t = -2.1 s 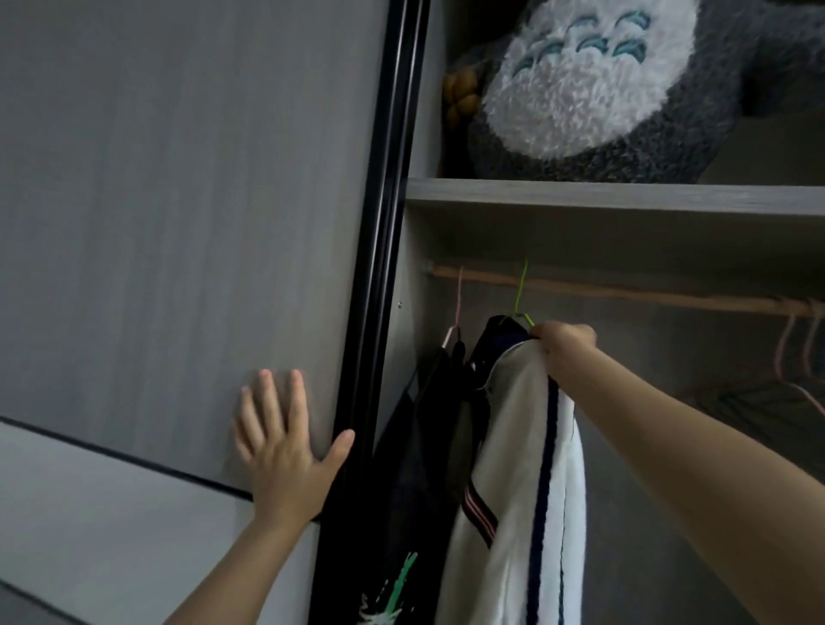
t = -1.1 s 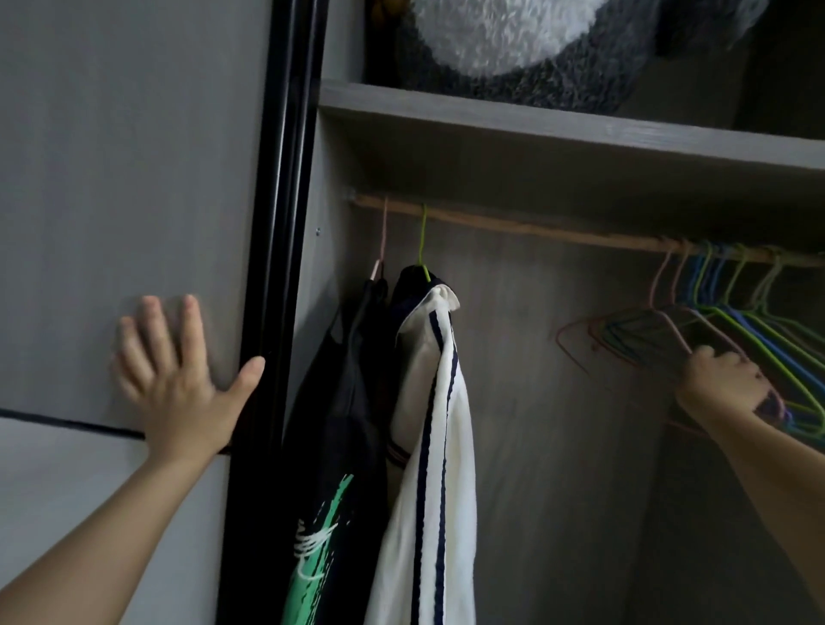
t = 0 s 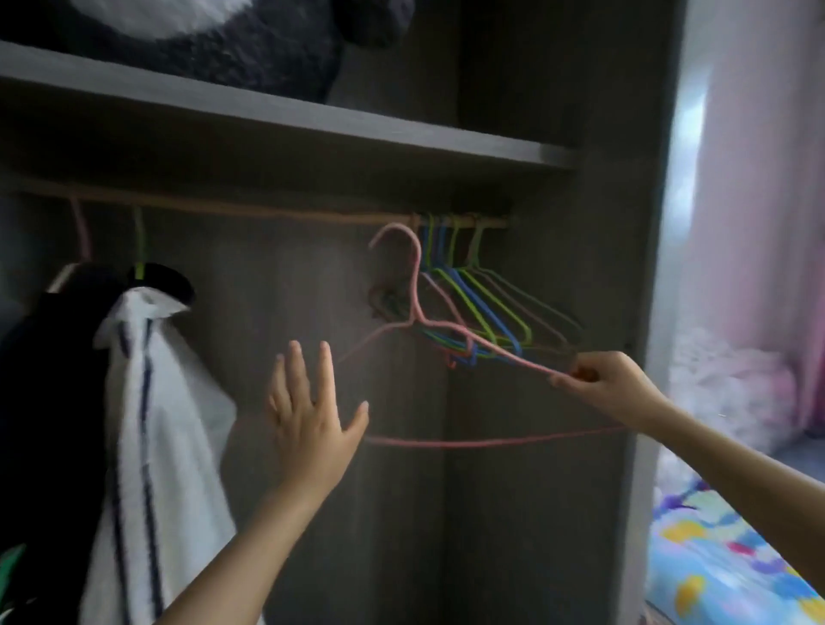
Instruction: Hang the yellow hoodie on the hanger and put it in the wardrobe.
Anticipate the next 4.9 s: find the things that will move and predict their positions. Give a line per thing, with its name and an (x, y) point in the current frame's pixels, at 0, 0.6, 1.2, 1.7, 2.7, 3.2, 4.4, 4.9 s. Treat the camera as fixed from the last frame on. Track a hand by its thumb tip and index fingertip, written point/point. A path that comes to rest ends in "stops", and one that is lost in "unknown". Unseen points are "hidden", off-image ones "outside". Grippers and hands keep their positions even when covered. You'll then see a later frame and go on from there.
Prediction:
pale pink wire hanger: (425, 361) outside outside outside stops
left hand: (355, 419)/(317, 357) outside outside outside outside outside outside outside
right hand: (547, 379)/(574, 391) outside outside outside unknown

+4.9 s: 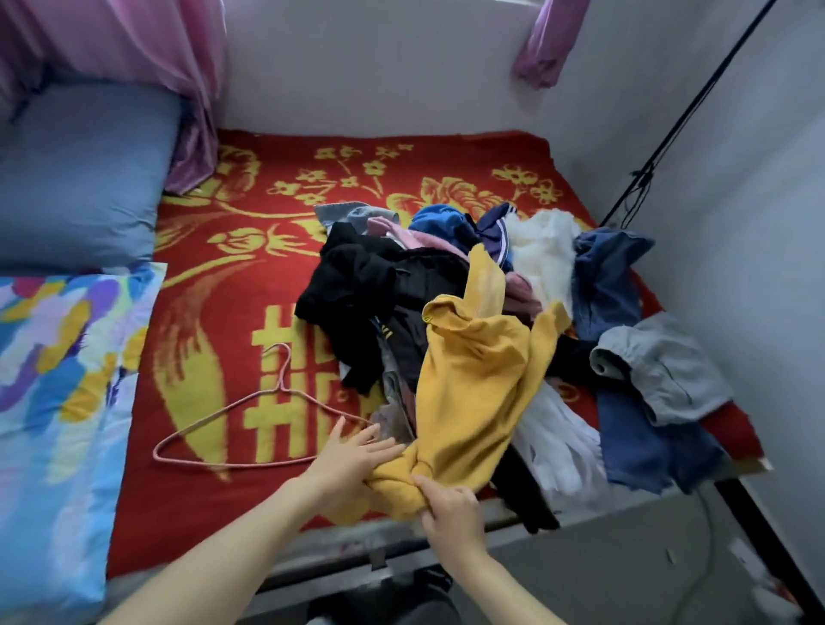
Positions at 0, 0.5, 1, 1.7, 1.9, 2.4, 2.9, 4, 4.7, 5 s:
yellow hoodie: (470, 387) (373, 397) (245, 407) (186, 419) (237, 366) (302, 304) (319, 410) (285, 463) (285, 508) (280, 500)
left hand: (377, 483)/(404, 438) (226, 469)/(228, 467) outside outside (6, 369)/outside (226, 369)/(185, 288) (176, 351)/(196, 358) (243, 474)/(278, 413) (233, 556)/(206, 525) (242, 561)/(219, 531)
right hand: (412, 505)/(402, 472) (392, 479)/(421, 412) (398, 328)/(389, 337) (71, 297)/(94, 329) (44, 142)/(84, 202) outside (405, 275)/(416, 265) (260, 386)/(236, 368) (310, 440)/(307, 429) (283, 399)/(303, 407)

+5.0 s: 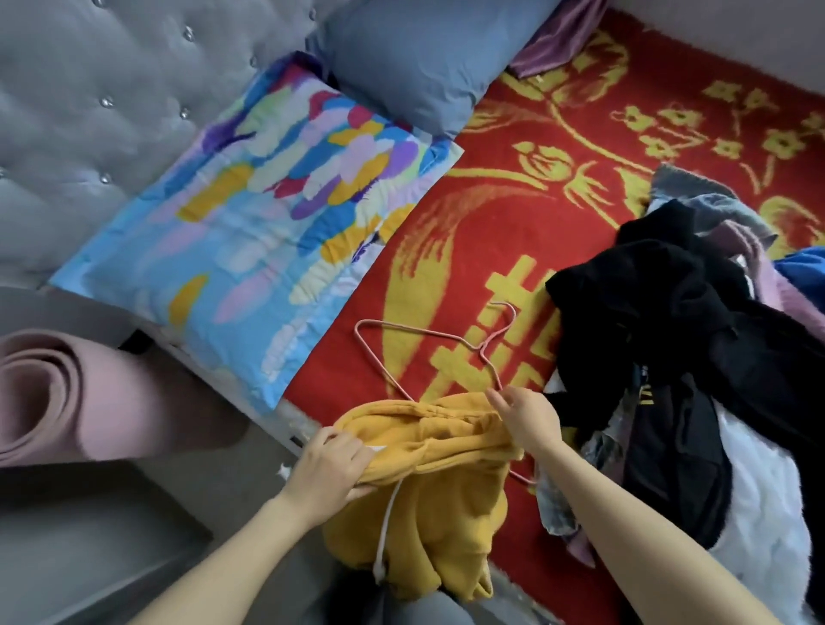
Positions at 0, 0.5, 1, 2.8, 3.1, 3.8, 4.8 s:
pale pink wire hanger: (458, 365) (459, 367) (456, 313) hidden hidden hidden hidden
yellow hoodie: (423, 483) (422, 461) (416, 476) hidden (670, 429) (519, 194) (396, 402)
left hand: (365, 516)/(366, 474) (365, 480)/(358, 448) (347, 516)/(341, 484) unknown
right hand: (487, 388)/(500, 412) (469, 380)/(490, 359) (459, 301)/(453, 309) unknown

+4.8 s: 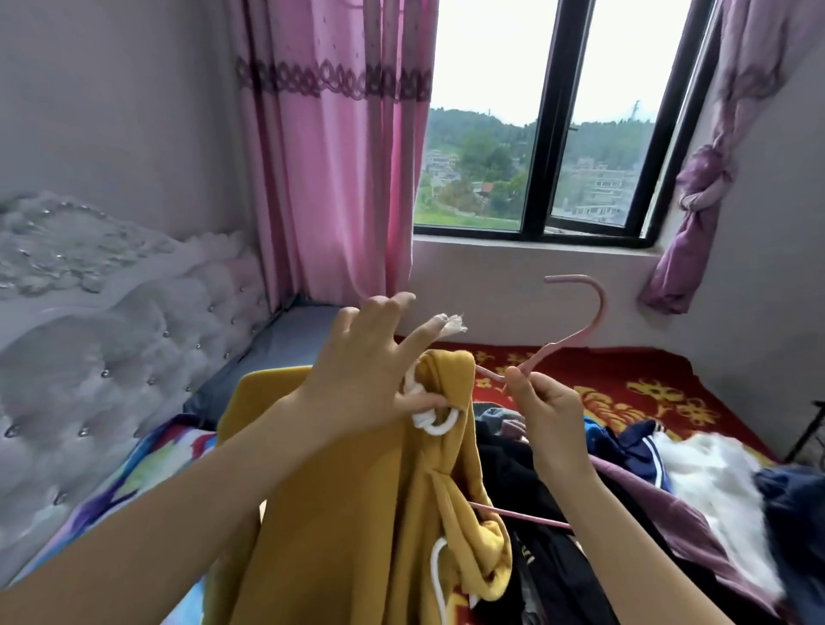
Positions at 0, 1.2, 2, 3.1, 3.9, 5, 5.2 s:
pale pink wire hanger: (503, 393) (477, 360) (384, 304) (348, 290) (393, 283) (431, 346) (439, 343)
yellow hoodie: (361, 503) (391, 484) (347, 454) (443, 435) (462, 441) (474, 489) (453, 491)
left hand: (446, 393)/(432, 315) (434, 336)/(460, 323) (312, 307)/(356, 277) (288, 317)/(300, 274) (349, 315)/(377, 263) (449, 352)/(481, 347) (446, 351)/(487, 342)
right hand: (505, 369)/(501, 401) (554, 389)/(552, 371) (433, 457)/(436, 440) (585, 373)/(578, 365) (700, 307)/(706, 267) (501, 338)/(500, 342) (482, 402)/(504, 410)

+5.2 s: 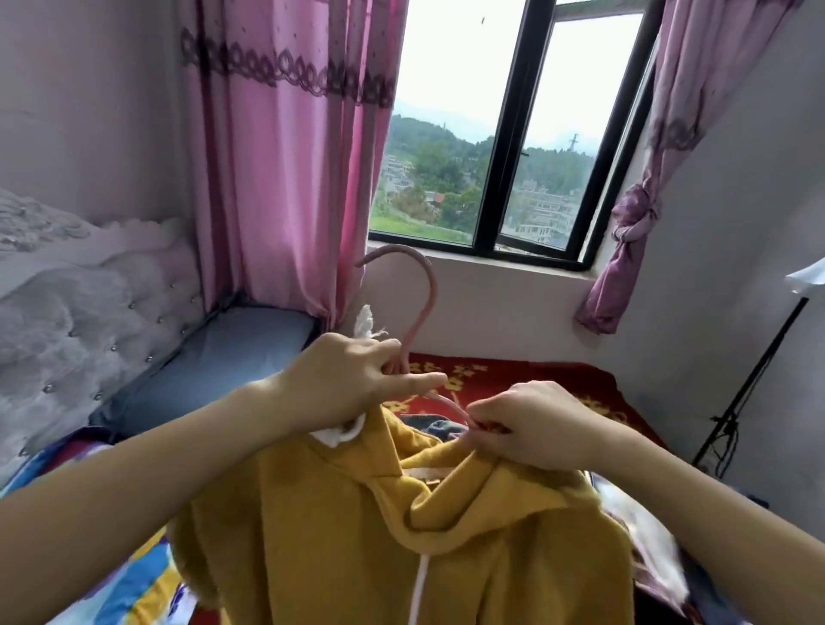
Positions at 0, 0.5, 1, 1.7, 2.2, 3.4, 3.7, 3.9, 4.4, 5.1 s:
pale pink wire hanger: (402, 371) (382, 364) (433, 307) (447, 332) (423, 338) hidden hidden hidden hidden hidden
yellow hoodie: (412, 535) (380, 514) (385, 485) (402, 484) (382, 505) hidden hidden hidden hidden hidden
left hand: (409, 379)/(454, 373) (322, 308)/(324, 308) (243, 410)/(233, 366) (300, 355)/(309, 344) (196, 389)/(237, 337) unknown
right hand: (445, 436)/(467, 444) (409, 380)/(440, 396) (441, 319)/(443, 340) (423, 337)/(422, 339) (398, 322)/(404, 346) unknown

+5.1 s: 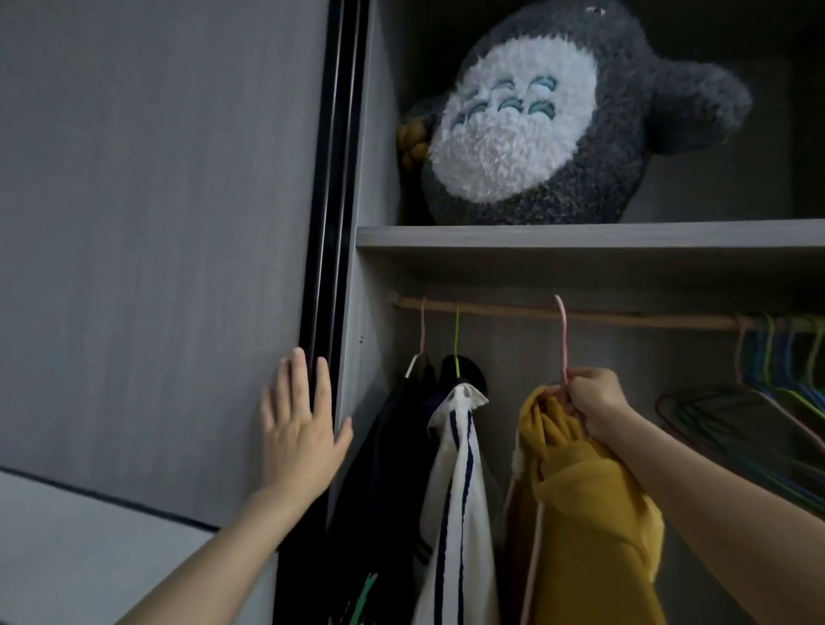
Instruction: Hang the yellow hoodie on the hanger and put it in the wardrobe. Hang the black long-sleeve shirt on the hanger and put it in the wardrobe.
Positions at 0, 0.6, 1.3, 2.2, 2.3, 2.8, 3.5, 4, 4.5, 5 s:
pale pink wire hanger: (565, 376) (498, 345) (488, 380) (488, 380) (488, 380) (488, 380) hidden hidden hidden hidden
yellow hoodie: (583, 515) (519, 466) (500, 559) (500, 559) (500, 559) (500, 559) hidden hidden hidden hidden
pink plastic hanger with small hooks: (763, 399) (763, 399) (763, 399) (776, 386) (765, 391) (804, 571) hidden hidden hidden hidden
left hand: (342, 442)/(316, 375) (332, 405)/(315, 355) (325, 412)/(310, 360) (499, 510)/(481, 456) (493, 516)/(475, 463) outside/(672, 544) unknown
right hand: (563, 388)/(562, 377) (503, 351)/(495, 353) (598, 369)/(606, 346) outside outside outside unknown

